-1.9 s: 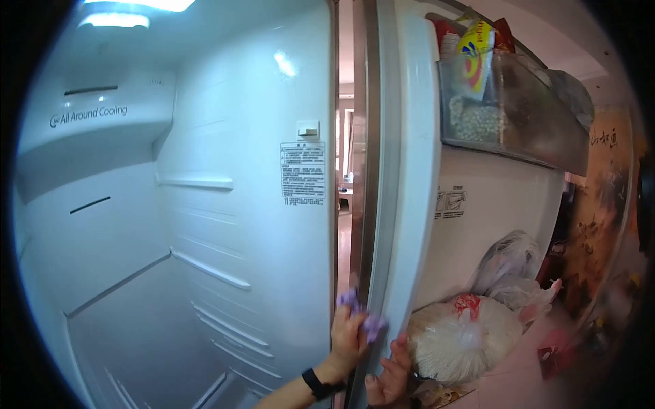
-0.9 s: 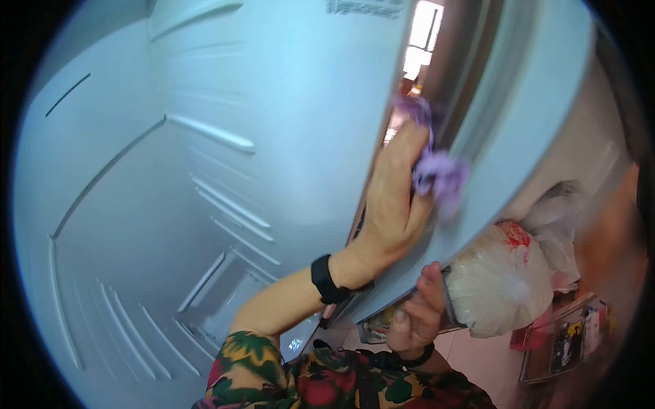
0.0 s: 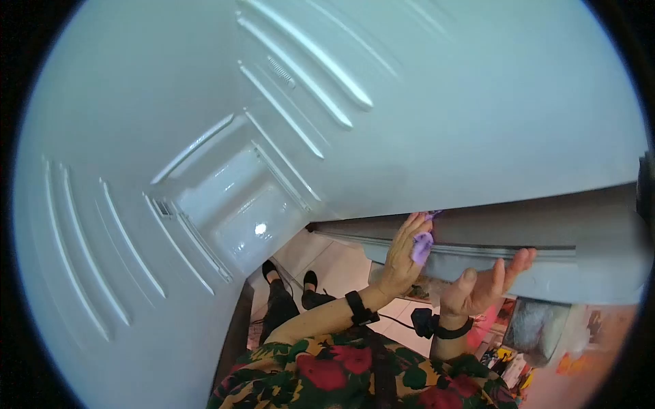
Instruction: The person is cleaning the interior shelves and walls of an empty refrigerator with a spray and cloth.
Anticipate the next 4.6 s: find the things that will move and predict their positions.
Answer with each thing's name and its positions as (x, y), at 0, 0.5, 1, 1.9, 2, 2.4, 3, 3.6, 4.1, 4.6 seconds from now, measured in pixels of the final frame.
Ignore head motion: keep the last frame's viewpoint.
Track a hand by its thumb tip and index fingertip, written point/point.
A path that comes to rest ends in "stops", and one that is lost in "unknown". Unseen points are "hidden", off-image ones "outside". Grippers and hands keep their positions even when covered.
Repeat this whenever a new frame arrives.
purple cleaning cloth: (423, 241) (345, 222) (335, 211) (314, 188) (303, 176) (292, 165) (290, 183) (265, 186) (279, 163) (312, 187)
left hand: (418, 236)/(419, 217) (346, 221)/(347, 219) (322, 218)/(323, 218) (311, 187)/(303, 173) (294, 166)/(286, 151) (300, 180)/(294, 165) (295, 195)/(295, 188) (264, 183)/(258, 176) (280, 173)/(278, 164) (299, 180)/(302, 176)
right hand: (476, 271)/(501, 258) (431, 320)/(437, 312) (453, 308)/(451, 299) (358, 270)/(355, 267) (352, 267)/(347, 262) (313, 271)/(308, 263) (310, 271)/(306, 264) (317, 230)/(317, 223) (304, 218)/(300, 216) (330, 234)/(328, 231)

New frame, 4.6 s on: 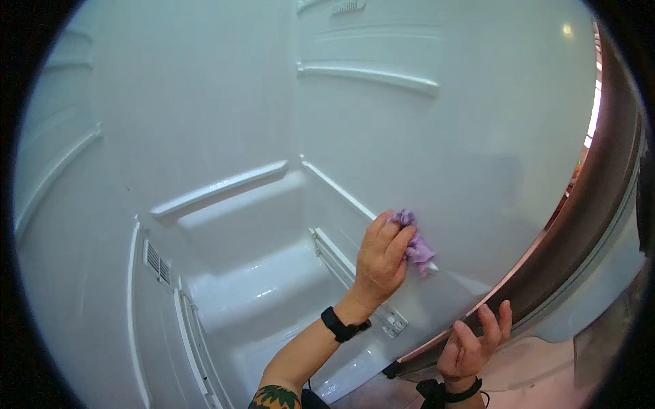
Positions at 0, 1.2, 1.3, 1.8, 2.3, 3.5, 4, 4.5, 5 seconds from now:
purple cleaning cloth: (413, 242) (308, 91) (304, 94) (302, 80) (279, 112) (348, 135) (495, 174) (396, 22) (321, 24)
left hand: (387, 234)/(393, 218) (303, 95)/(302, 82) (301, 97)/(300, 84) (301, 84)/(303, 70) (274, 106)/(272, 89) (343, 148)/(341, 134) (488, 157)/(510, 135) (383, 31)/(386, 10) (315, 21)/(316, 8)
right hand: (461, 334)/(459, 326) (448, 287)/(478, 259) (448, 290)/(481, 262) (448, 288)/(480, 259) (445, 284)/(477, 257) (447, 281)/(471, 256) (450, 277)/(470, 254) (449, 282)/(466, 260) (446, 282)/(464, 259)

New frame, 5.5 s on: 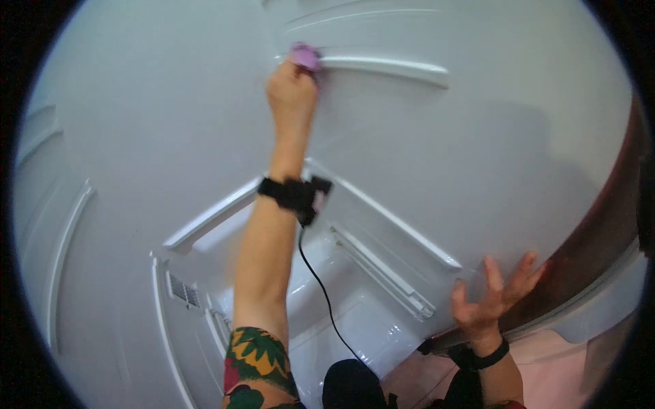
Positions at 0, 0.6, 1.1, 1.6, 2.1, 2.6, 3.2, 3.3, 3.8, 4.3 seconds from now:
purple cleaning cloth: (305, 58) (222, 210) (171, 205) (215, 222) (255, 191) (223, 229) (297, 179) (287, 187) (133, 186) (287, 169)
left hand: (315, 81)/(320, 72) (217, 217)/(218, 202) (189, 203)/(176, 197) (213, 219)/(209, 208) (261, 195)/(261, 186) (241, 225)/(237, 216) (309, 178)/(307, 169) (300, 184)/(297, 176) (149, 190)/(138, 187) (294, 163)/(294, 159)
right hand: (476, 280)/(495, 258) (485, 270)/(499, 254) stops

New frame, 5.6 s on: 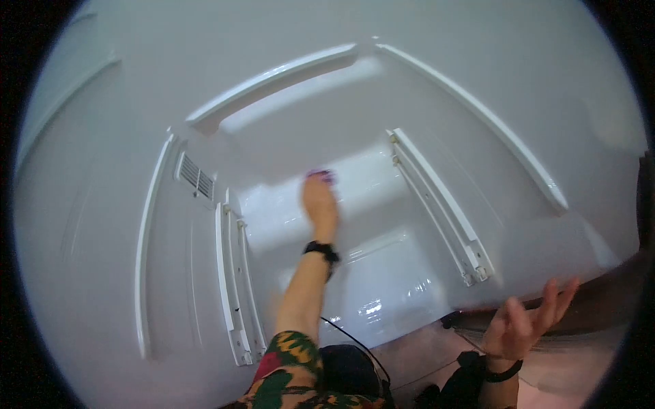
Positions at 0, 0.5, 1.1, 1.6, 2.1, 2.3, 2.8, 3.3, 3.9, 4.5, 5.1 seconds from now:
purple cleaning cloth: (321, 179) (334, 219) (263, 167) (301, 120) (341, 93) (386, 116) (380, 182) (412, 248) (321, 295) (327, 310) (405, 324)
left hand: (328, 175)/(331, 175) (329, 217)/(329, 211) (271, 170)/(271, 168) (313, 125)/(307, 119) (342, 93)/(339, 82) (385, 125)/(387, 117) (378, 211)/(382, 201) (407, 255)/(413, 244) (348, 304)/(336, 292) (339, 325)/(335, 312) (387, 342)/(392, 332)
right hand: (513, 306)/(511, 298) (452, 311)/(449, 305) (486, 315)/(501, 302) (503, 272)/(513, 257) (501, 269)/(510, 253) (496, 269)/(506, 252) (498, 275)/(501, 262) (492, 271)/(496, 256) (489, 284)/(488, 272) (370, 367)/(368, 365) (396, 388)/(399, 385)

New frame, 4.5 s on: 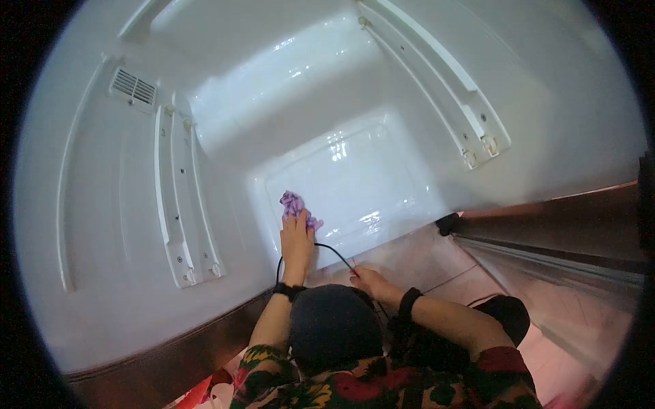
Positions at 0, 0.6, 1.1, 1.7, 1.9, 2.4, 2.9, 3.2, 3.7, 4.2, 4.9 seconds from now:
purple cleaning cloth: (297, 210) (392, 225) (357, 200) (301, 257) (266, 175) (360, 133) (295, 170) (207, 105) (256, 169) (259, 161) (272, 106)
left hand: (313, 228)/(307, 212) (370, 248)/(376, 236) (357, 223)/(354, 206) (299, 252)/(289, 238) (260, 183)/(249, 175) (352, 149)/(349, 140) (302, 184)/(282, 165) (300, 257)/(283, 232) (303, 294)/(296, 274) (299, 300)/(297, 285) (308, 299)/(306, 281)
right hand: (350, 281)/(350, 278) (385, 308)/(389, 304) (389, 273)/(389, 269) (368, 266)/(367, 264) (366, 225)/(365, 214) (390, 205)/(390, 183) (288, 163)/(290, 156) (205, 126)/(198, 109) (272, 181)/(265, 177) (265, 162)/(265, 160) (286, 99)/(279, 90)

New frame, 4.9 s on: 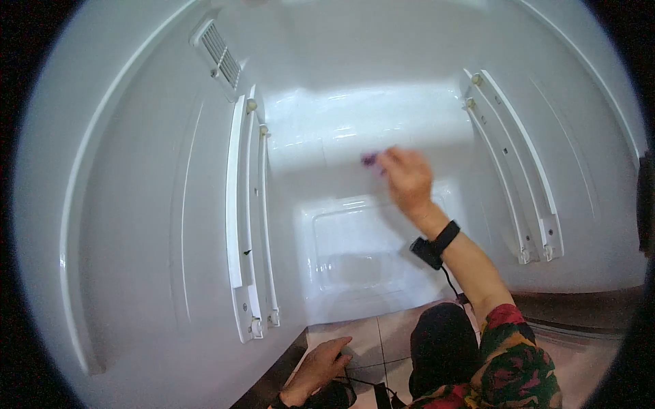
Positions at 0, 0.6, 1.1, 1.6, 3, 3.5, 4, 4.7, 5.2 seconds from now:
purple cleaning cloth: (374, 161) (396, 172) (330, 126) (285, 125) hidden (253, 248) (228, 168) (163, 351) hidden
left hand: (350, 354)/(348, 335) (356, 352)/(356, 333) (355, 350)/(352, 332) (358, 371)/(361, 352) unknown
right hand: (389, 159)/(387, 148) (404, 160)/(403, 150) (363, 123)/(351, 107) (281, 155)/(276, 141) unknown

